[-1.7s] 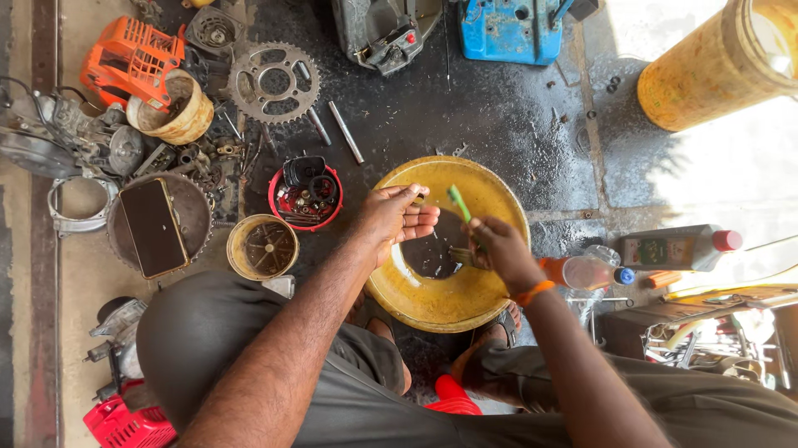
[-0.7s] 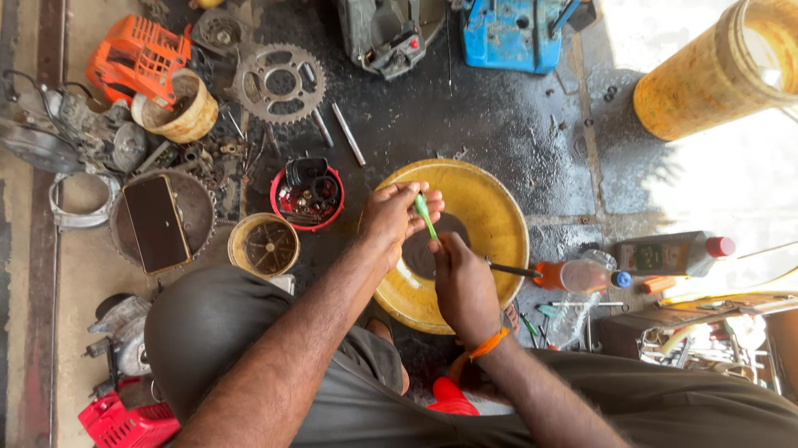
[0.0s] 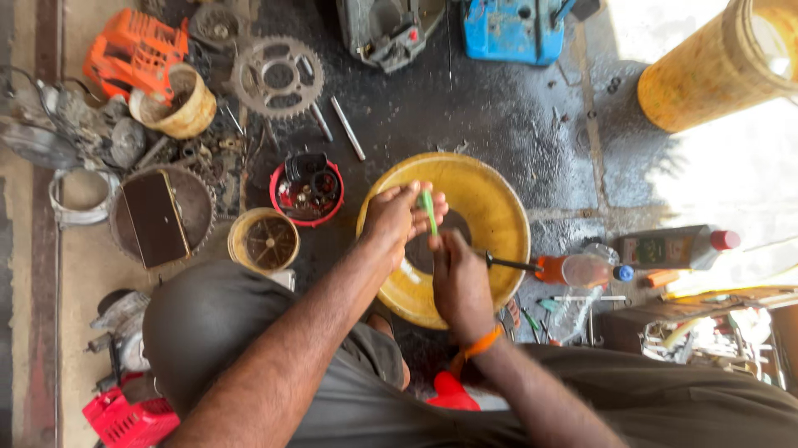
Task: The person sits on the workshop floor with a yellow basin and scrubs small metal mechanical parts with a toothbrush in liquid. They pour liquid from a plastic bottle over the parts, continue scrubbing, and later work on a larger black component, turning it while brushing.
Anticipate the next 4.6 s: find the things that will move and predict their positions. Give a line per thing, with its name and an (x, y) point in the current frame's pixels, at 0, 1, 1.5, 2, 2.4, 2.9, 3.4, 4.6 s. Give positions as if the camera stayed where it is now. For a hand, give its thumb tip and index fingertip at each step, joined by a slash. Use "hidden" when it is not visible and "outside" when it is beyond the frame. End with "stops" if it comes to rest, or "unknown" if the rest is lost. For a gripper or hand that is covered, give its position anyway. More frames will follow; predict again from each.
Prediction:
green toothbrush: (431, 217) (423, 227) (459, 222) (452, 209) (446, 205) (464, 198) (453, 204) (437, 263)
small brass ring fitting: (418, 203) (414, 206) (419, 198) (423, 189) (421, 192) (430, 187) (428, 190) (441, 200)
left hand: (414, 185)/(429, 191) (414, 189)/(429, 195) (419, 187)/(431, 188) (418, 180)/(430, 187) (415, 178)/(426, 188) (422, 175)/(435, 180) (421, 172)/(434, 187) (435, 193)/(454, 195)
right hand: (438, 234)/(443, 242) (431, 243)/(436, 248) (463, 233)/(470, 231) (458, 224)/(451, 236) (453, 221)/(458, 216) (465, 220)/(467, 219) (457, 224)/(460, 220) (447, 266)/(449, 269)

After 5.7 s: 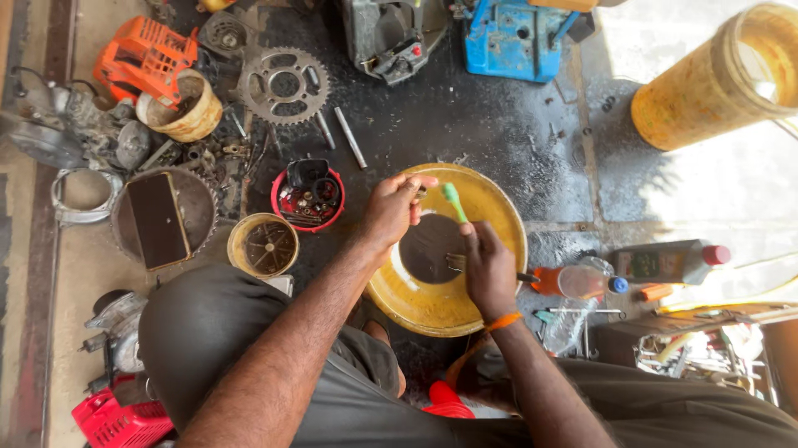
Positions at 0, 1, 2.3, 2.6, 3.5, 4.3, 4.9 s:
green toothbrush: (459, 209) (442, 215) (436, 219) (443, 214) (455, 274) stops
small brass ring fitting: (420, 192) (413, 200) (414, 199) (420, 200) (418, 204) (419, 205) (443, 203)
blue-capped plastic bottle of orange liquid: (575, 281) (575, 281) (575, 281) (575, 281) (575, 281) (564, 280) (629, 239)
left hand: (416, 180)/(435, 185) (412, 183)/(423, 191) (418, 185)/(432, 188) (421, 188)/(432, 189) (420, 199)/(425, 198) (424, 200)/(423, 206) (434, 193)/(450, 199)
right hand: (457, 231)/(459, 236) (447, 235)/(455, 240) (452, 231)/(460, 230) (451, 228)/(460, 233) (494, 239)/(498, 241) (577, 277)/(519, 279) (673, 241)/(637, 217)

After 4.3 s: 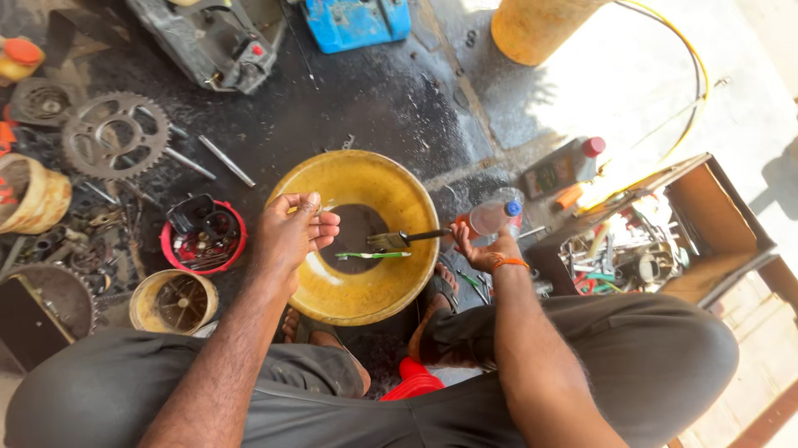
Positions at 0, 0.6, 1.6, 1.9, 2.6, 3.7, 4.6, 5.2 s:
small brass ring fitting: (313, 205) (342, 192) (366, 194) (363, 194) (371, 196) stops
blue-capped plastic bottle of orange liquid: (487, 219) (510, 164) (443, 155) (447, 161) (454, 161) (430, 174) (445, 171) (453, 147)
left hand: (314, 199)/(318, 204) (328, 187)/(348, 186) (359, 184)/(371, 192) (352, 187)/(375, 191) (364, 184)/(365, 196) (363, 182)/(368, 199) (365, 188)/(373, 178) (364, 193)/(370, 189)
right hand: (502, 210)/(454, 233) (555, 150)/(520, 138) (436, 179)/(466, 133) (441, 181)/(471, 133) (449, 184)/(477, 133) (440, 192)/(467, 136) (453, 184)/(482, 129) (486, 143)/(482, 130)

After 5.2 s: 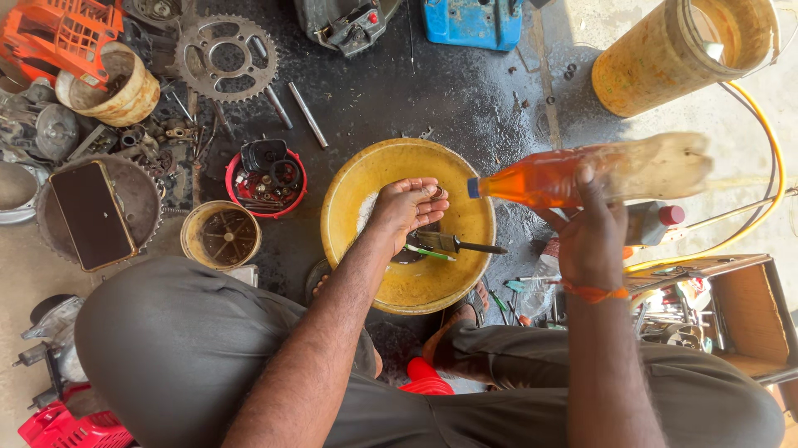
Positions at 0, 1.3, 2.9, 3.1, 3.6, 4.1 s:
small brass ring fitting: (435, 192) (395, 218) (210, 298) (212, 304) hidden hidden
blue-capped plastic bottle of orange liquid: (592, 174) (540, 254) stops
left hand: (430, 187)/(435, 184) (390, 207)/(392, 200) (201, 292)/(198, 289) (201, 304)/(202, 304) stops
right hand: (588, 178)/(580, 164) (554, 250)/(515, 248) unknown

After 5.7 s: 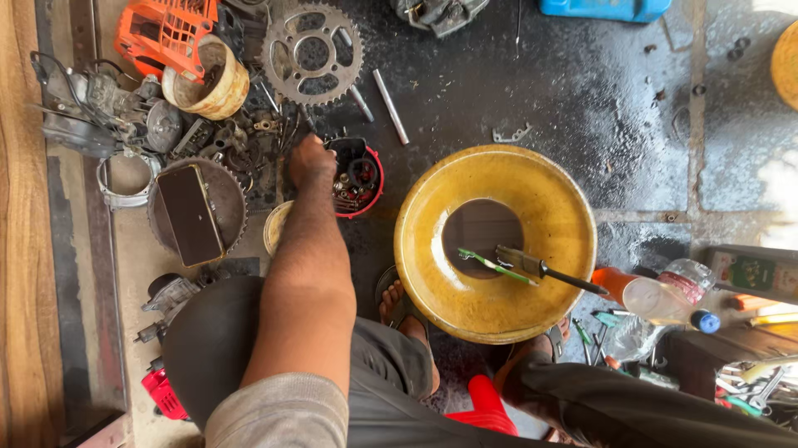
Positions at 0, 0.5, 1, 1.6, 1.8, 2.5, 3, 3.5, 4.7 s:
black plastic housing: (345, 152) (334, 118) (459, 155) (522, 210) (545, 230) (351, 112) (219, 12) (288, 68) (446, 187)
black-handled paintbrush: (542, 269) (542, 269) (542, 269) (542, 269) (542, 269) (542, 269) (542, 269) hidden (501, 271)
left hand: (336, 151)/(321, 141) (332, 112)/(302, 94) (439, 133)/(451, 130) (531, 196)/(524, 175) (577, 235)/(558, 191) (453, 112)/(361, 23) outside (387, 33)/(359, 19) (433, 113)/(464, 138)

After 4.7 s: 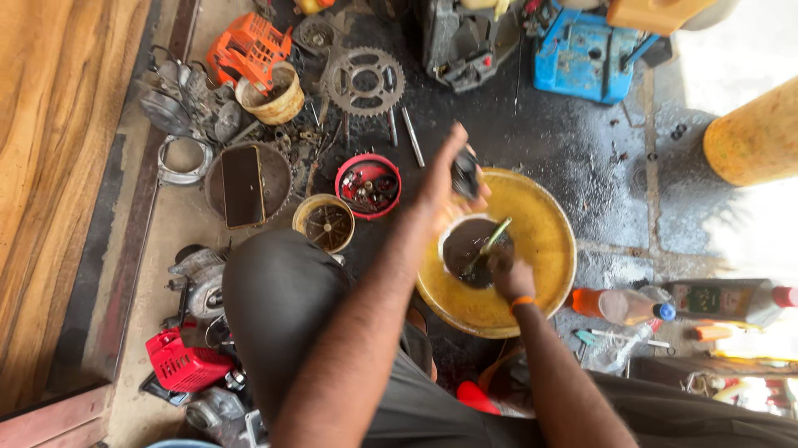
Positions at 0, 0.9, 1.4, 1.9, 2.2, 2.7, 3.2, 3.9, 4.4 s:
black plastic housing: (465, 174) (495, 229) (499, 245) (493, 234) (503, 243) (499, 233) (495, 226) (495, 216) (479, 220)
black-handled paintbrush: (501, 258) (524, 238) (536, 241) (532, 245) (535, 235) (537, 230) (524, 213) (546, 224) (538, 240)
left hand: (456, 127)/(475, 156) (500, 201)/(515, 227) (510, 210)/(522, 239) (499, 203)/(522, 233) (502, 213)/(507, 224) (503, 203)/(517, 223) (499, 195)/(512, 210) (493, 191)/(509, 205) (480, 191)/(492, 203)
right hand: (488, 253)/(491, 241) (486, 262)/(485, 247) (510, 255)/(504, 232) (505, 264)/(494, 247) (518, 251)/(505, 231) (511, 245)/(504, 228) (502, 245)/(502, 228) (499, 245)/(496, 232) (515, 246)/(512, 246)

